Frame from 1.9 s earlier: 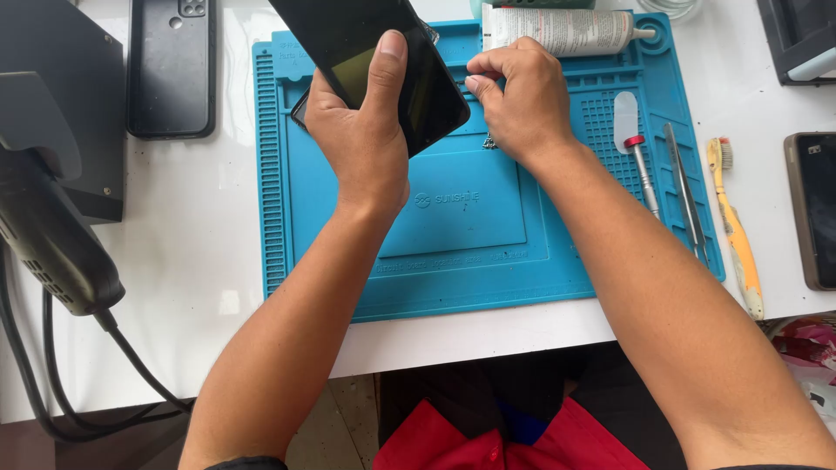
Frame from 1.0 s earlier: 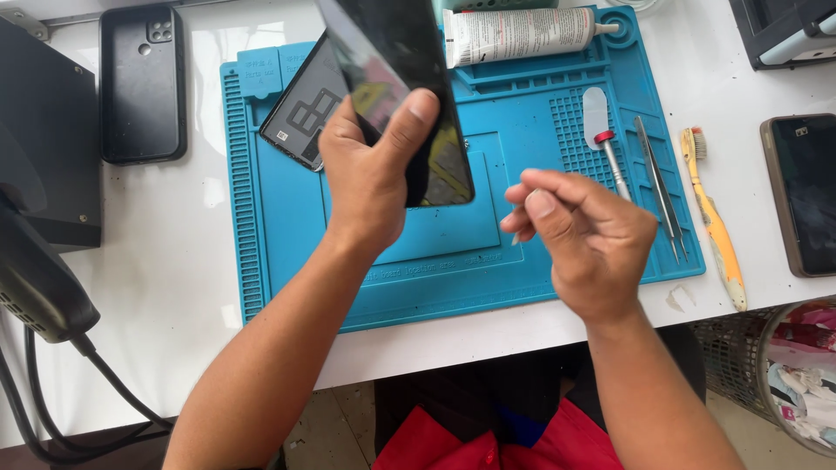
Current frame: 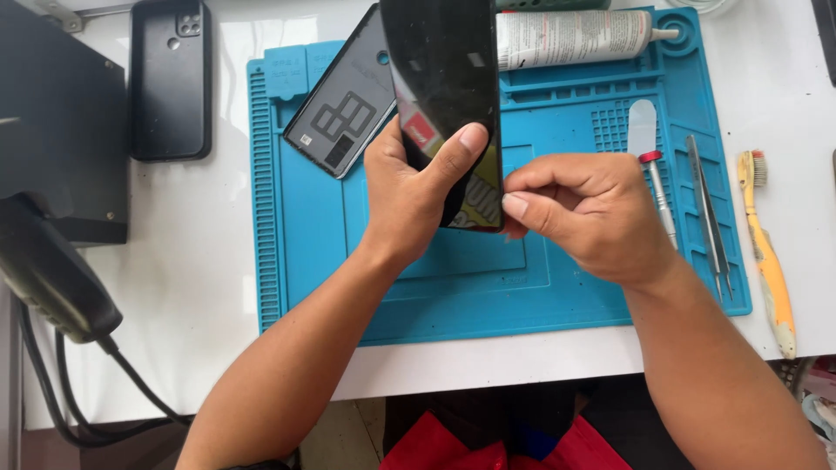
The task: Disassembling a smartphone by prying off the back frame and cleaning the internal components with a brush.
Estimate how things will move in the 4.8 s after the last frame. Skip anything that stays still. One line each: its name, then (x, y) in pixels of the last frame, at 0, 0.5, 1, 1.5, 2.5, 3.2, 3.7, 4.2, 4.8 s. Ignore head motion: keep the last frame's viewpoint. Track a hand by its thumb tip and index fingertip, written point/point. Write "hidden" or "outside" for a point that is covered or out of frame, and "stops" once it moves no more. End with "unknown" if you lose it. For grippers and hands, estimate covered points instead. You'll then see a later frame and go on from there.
black smartphone: (447, 104) (442, 107) (453, 111) (452, 108) (462, 114) (487, 124) (497, 124) (504, 133) (523, 143)
left hand: (474, 130)/(451, 148) (471, 133)/(456, 128) (481, 132)/(462, 136) (482, 138)/(462, 141) (489, 146)/(472, 146) (506, 164)/(490, 153) (512, 170)/(500, 155) (520, 175)/(499, 166) (532, 194)/(514, 173)
right hand: (507, 204)/(501, 202) (505, 196)/(495, 178) (509, 187)/(500, 169) (508, 189)/(507, 152) (513, 196)/(515, 133) (528, 191)/(533, 126) (537, 176)/(532, 127) (542, 175)/(542, 121) (572, 157)/(573, 105)

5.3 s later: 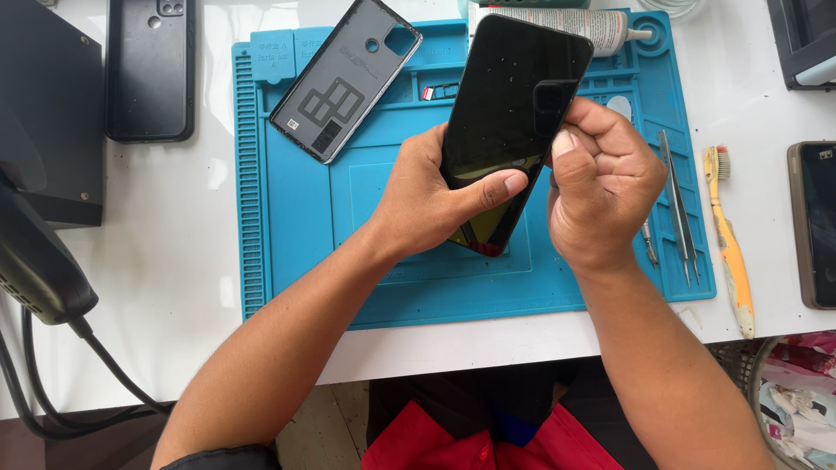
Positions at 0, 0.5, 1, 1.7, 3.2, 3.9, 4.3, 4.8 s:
black smartphone: (512, 131) (514, 133) (518, 140) (522, 153) (505, 165) (496, 175) (496, 179) (499, 189)
left hand: (519, 181)/(502, 162) (522, 180)/(500, 168) (522, 189)/(507, 169) (521, 204)/(512, 176) (491, 219)/(471, 195) (479, 232)/(458, 202) (474, 242)/(464, 207) (481, 193)/(479, 189)
right hand: (562, 133)/(560, 98) (565, 133)/(562, 96) (578, 127)/(589, 69) (601, 118)/(609, 66) (603, 129)/(579, 90) (601, 150)/(570, 100) (592, 141)/(579, 108) (573, 145)/(539, 99)

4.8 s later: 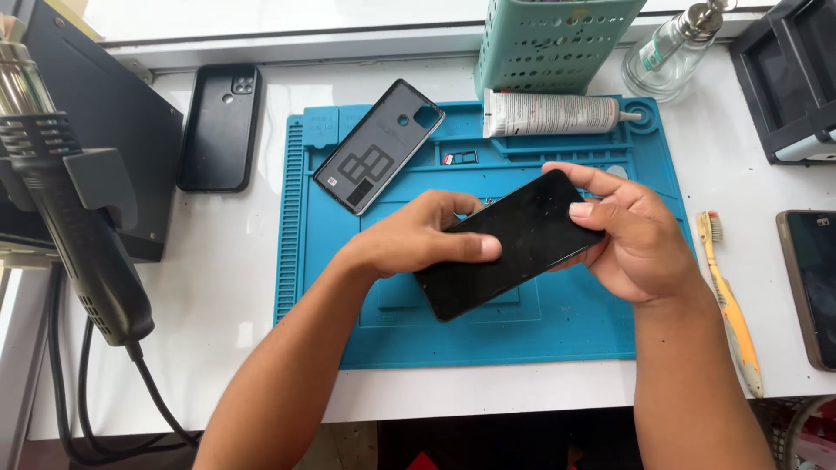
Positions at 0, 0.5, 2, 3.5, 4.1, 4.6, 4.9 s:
black smartphone: (512, 243) (506, 157) (489, 167) (487, 170) stops
left hand: (496, 245)/(494, 242) (488, 179)/(512, 189) (475, 172)/(488, 177) (481, 182)/(487, 190) stops
right hand: (575, 208)/(546, 169) (577, 193)/(581, 138) (551, 225)/(555, 141) (565, 214)/(575, 149) (567, 215)/(573, 143) (567, 211)/(573, 143) (567, 208)/(577, 142)

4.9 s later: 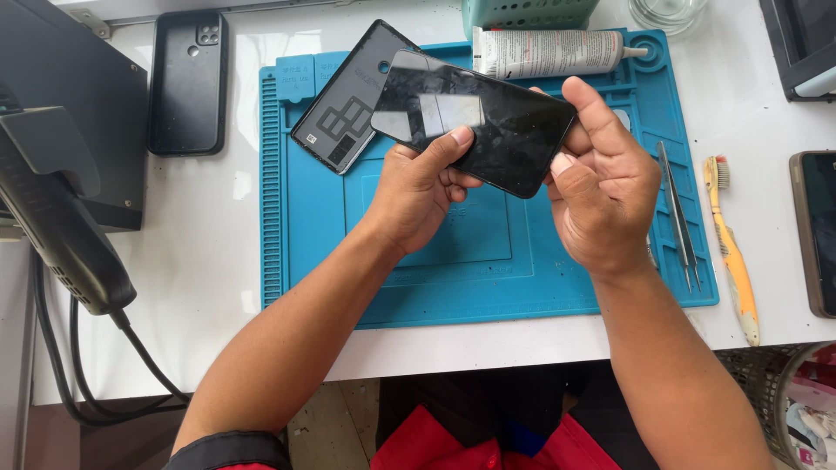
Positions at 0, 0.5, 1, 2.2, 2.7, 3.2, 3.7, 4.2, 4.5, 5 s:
black smartphone: (474, 124) (477, 125) (477, 128) (418, 112) (417, 109) (419, 115) (432, 117) (440, 123) (443, 128) (455, 131)
left hand: (467, 134)/(471, 145) (470, 140)/(474, 152) (466, 137)/(472, 147) (414, 89)/(423, 103) (414, 91)/(424, 106) (418, 93)/(429, 105) (427, 97)/(433, 108) (441, 104)/(440, 121) (446, 109)/(445, 126) (454, 119)/(454, 130)
right hand: (558, 157)/(571, 82) (575, 145)/(568, 96) (578, 141)/(562, 110) (488, 181)/(470, 135) (492, 173)/(477, 136) (497, 176)/(474, 135) (497, 187)/(484, 133) (495, 200)/(487, 133) (496, 207)/(491, 142) (501, 192)/(495, 139)

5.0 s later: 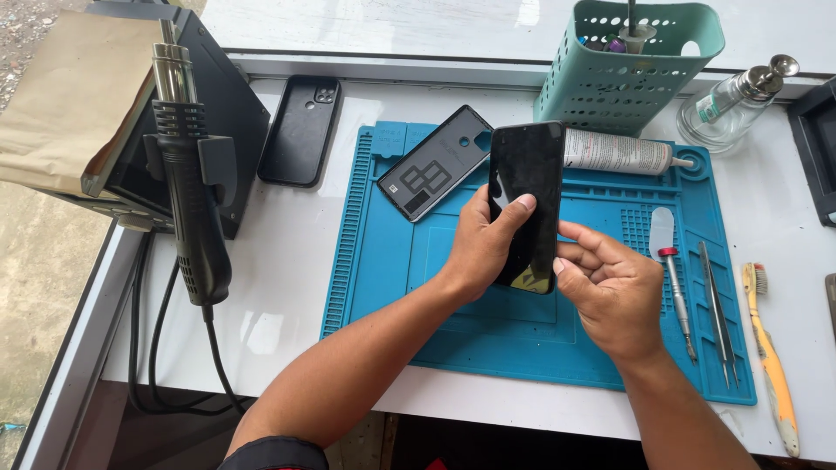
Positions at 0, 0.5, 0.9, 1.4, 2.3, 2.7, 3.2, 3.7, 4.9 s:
black smartphone: (525, 206) (530, 209) (536, 211) (555, 224) (560, 237) (561, 240) (559, 243) stops
left hand: (527, 197)/(522, 205) (534, 199)/(526, 206) (564, 225)/(535, 209) (572, 240)/(550, 211) (579, 251)/(562, 225) (582, 256)/(566, 228) (579, 262)/(564, 235) (578, 259)/(563, 238) (576, 261)/(562, 243)
right hand: (560, 264)/(560, 219) (560, 259)/(560, 212) (572, 259)/(574, 212) (577, 249)/(578, 210) (595, 243)/(587, 207) (598, 238)/(588, 210) (608, 234)/(586, 226) (608, 233)/(584, 225) (611, 232)/(591, 220)

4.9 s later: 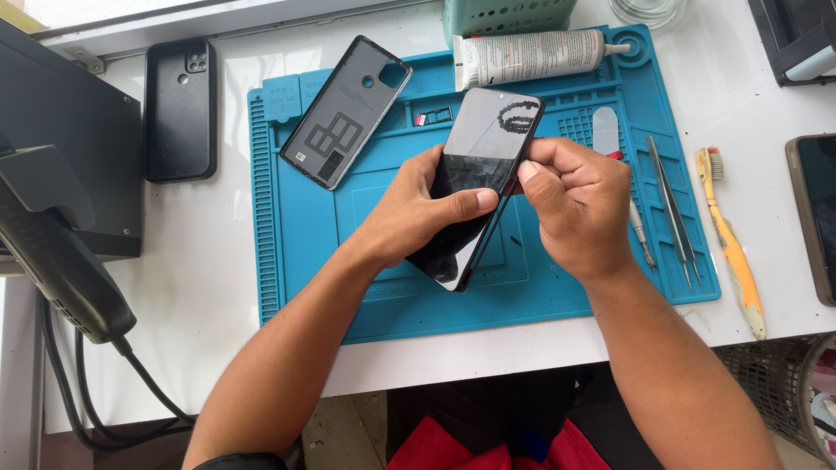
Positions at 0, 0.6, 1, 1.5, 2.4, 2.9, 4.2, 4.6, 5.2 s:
black smartphone: (475, 187) (482, 187) (480, 189) (481, 190) (488, 196) (488, 200) (477, 199) (477, 202) (482, 216)
left hand: (496, 198)/(483, 179) (499, 203)/(496, 169) (500, 208)/(489, 180) (500, 210)/(491, 184) (503, 217)/(491, 185) (505, 222)/(493, 189) (493, 227)/(477, 196) (486, 236)/(472, 202) (491, 228)/(496, 204)
right hand: (530, 153)/(509, 144) (534, 170)/(562, 86) (538, 166)/(542, 98) (540, 162)/(547, 100) (565, 152)/(550, 113) (568, 149)/(554, 119) (560, 139)/(545, 127) (566, 156)/(533, 120) (577, 153)/(541, 123)

